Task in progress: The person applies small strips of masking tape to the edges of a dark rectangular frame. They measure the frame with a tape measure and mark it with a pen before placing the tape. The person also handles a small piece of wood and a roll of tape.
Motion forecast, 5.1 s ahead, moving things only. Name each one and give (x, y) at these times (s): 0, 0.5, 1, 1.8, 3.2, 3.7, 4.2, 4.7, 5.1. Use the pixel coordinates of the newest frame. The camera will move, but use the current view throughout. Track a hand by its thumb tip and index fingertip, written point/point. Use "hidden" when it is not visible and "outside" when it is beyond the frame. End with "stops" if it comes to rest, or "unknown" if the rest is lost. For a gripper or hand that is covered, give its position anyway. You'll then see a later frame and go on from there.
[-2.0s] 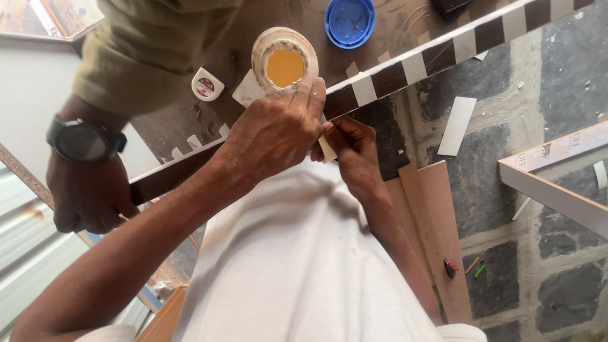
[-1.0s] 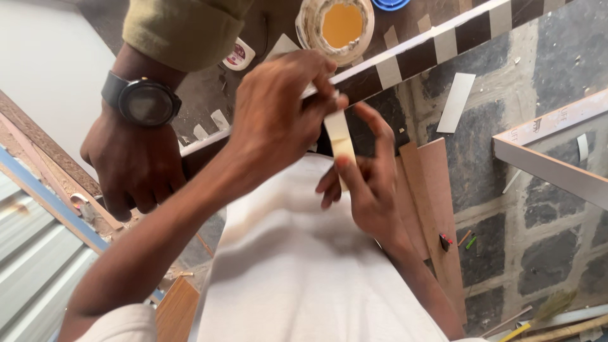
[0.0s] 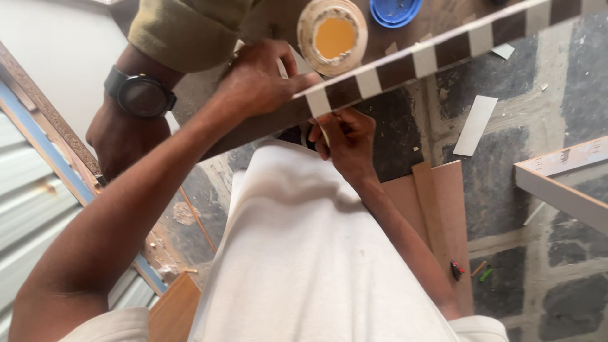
roll of masking tape: (321, 133) (324, 142) (299, 170) (275, 154) (256, 177) (240, 183) (243, 163) (239, 167) (232, 179)
left hand: (312, 83)/(285, 83) (317, 111)/(297, 89) (279, 183)/(243, 126) (272, 90)/(258, 93) (238, 191)/(207, 145) (217, 118)/(207, 122) (233, 114)/(221, 123) (230, 111)/(222, 102) (246, 132)/(230, 120)
right hand: (321, 114)/(314, 124) (326, 117)/(316, 117) (290, 186)/(300, 142) (281, 139)/(283, 140) (255, 198)/(255, 155) (230, 171)/(250, 152) (240, 144)/(239, 156) (237, 147)/(238, 154) (248, 143)/(239, 141)

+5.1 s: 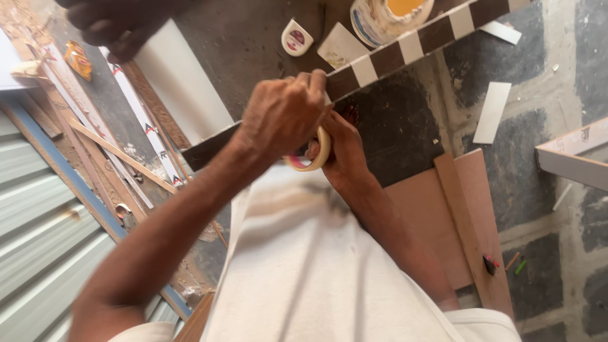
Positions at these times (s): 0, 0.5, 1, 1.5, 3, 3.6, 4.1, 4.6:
roll of masking tape: (308, 150) (283, 161) (289, 151) (292, 148) (249, 186) (251, 177) (245, 167) (254, 174)
left hand: (327, 95)/(309, 85) (286, 168)/(272, 160) (275, 88)/(265, 96) (281, 97)/(253, 102) (247, 205)/(212, 143) (240, 112)/(227, 119) (248, 114)/(227, 113) (261, 146)/(242, 115)
right hand: (324, 110)/(314, 110) (280, 197)/(288, 137) (295, 135)/(298, 131) (289, 128)/(284, 137) (243, 211)/(255, 153) (244, 171)/(265, 150) (247, 144)/(245, 146) (252, 146)/(247, 155)

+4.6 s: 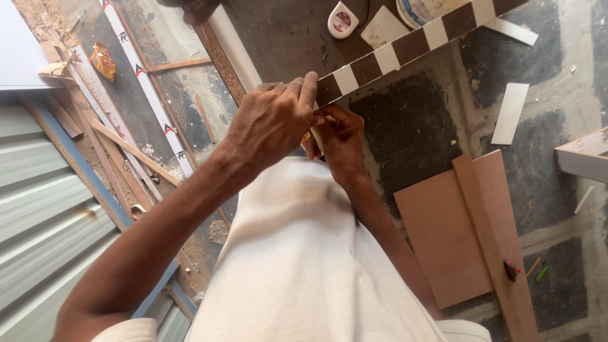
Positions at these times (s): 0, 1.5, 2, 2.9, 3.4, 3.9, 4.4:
roll of masking tape: (313, 143) (349, 107) (322, 116) (276, 169) (329, 150) (333, 148) (272, 175)
left hand: (325, 111)/(306, 79) (279, 125)/(261, 102) (283, 132)/(264, 105) (272, 179)/(262, 148) (286, 124)/(266, 96) (283, 114)/(275, 101) (285, 185)/(270, 177)
right hand: (313, 113)/(306, 123) (313, 125)/(340, 101) (302, 114)/(335, 83) (282, 196)/(269, 158) (322, 168)/(330, 128) (327, 168)/(334, 128) (278, 198)/(277, 138)

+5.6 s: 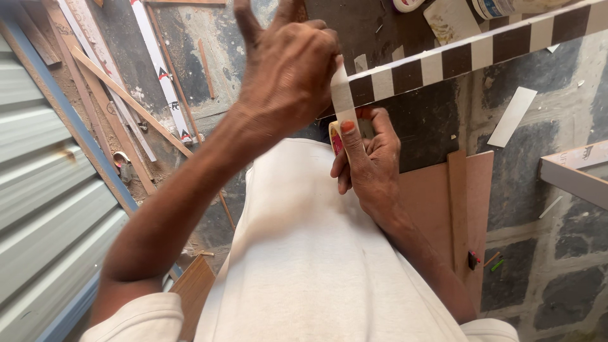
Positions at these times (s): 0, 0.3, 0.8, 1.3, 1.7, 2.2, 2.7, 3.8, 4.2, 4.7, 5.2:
roll of masking tape: (340, 141) (342, 141) (340, 138) (340, 132) (338, 137) (316, 145) (364, 149) (364, 145) (331, 133) (280, 110) (273, 101)
left hand: (334, 60)/(317, 72) (318, 60)/(313, 78) (307, 66)/(316, 76) (340, 57)/(343, 21) (361, 105)/(333, 81) (351, 88)/(327, 83) (342, 117)/(322, 93) (308, 172)/(327, 108) (310, 143)/(345, 95) (338, 103)/(338, 93) (338, 94)/(337, 88)
right hand: (347, 123)/(347, 119) (349, 125)/(341, 125) (349, 121)/(329, 136) (346, 113)/(330, 128) (344, 111)/(336, 114) (338, 109)/(333, 112) (387, 133)/(381, 126) (358, 154)/(381, 129) (309, 154)/(337, 128) (291, 111)/(313, 123) (297, 110)/(298, 116)

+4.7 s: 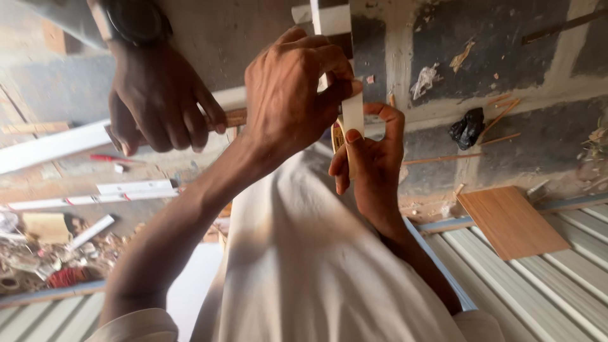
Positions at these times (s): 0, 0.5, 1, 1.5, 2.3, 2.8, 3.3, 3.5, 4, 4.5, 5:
roll of masking tape: (346, 138) (335, 140) (333, 142) (329, 141) (458, 156) (444, 103) stops
left hand: (351, 81)/(342, 80) (341, 76)/(335, 77) (356, 82)/(361, 56) (352, 111)/(341, 82) (328, 107)/(336, 75) (376, 115)/(359, 99) (460, 46)/(453, 53) (442, 68)/(429, 76) outside outside outside
right hand: (349, 130)/(364, 103) (349, 120)/(353, 115) (346, 115)/(330, 133) (339, 107)/(335, 119) (438, 153)/(497, 148) (464, 113)/(483, 111) (495, 138)/(490, 145) (522, 125)/(515, 138) outside outside outside

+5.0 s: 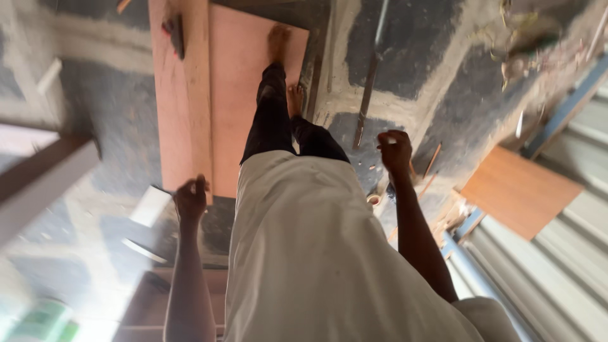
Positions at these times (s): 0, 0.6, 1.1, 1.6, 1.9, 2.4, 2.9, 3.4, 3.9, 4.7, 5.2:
short dark brown laminate strip: hidden hidden hidden (405, 110) (371, 209) (248, 279) outside outside outside outside outside
left hand: (202, 174)/(207, 184) (234, 78)/(229, 76) (300, 40)/(293, 37) (417, 95)/(412, 84) (391, 201)/(398, 175) (367, 242)/(373, 225) outside outside outside outside outside
right hand: (379, 132)/(383, 129) (320, 104)/(331, 99) (328, 108)/(332, 107) (371, 173)/(370, 166) (344, 245)/(345, 239) (239, 294)/(240, 285) outside outside outside outside outside

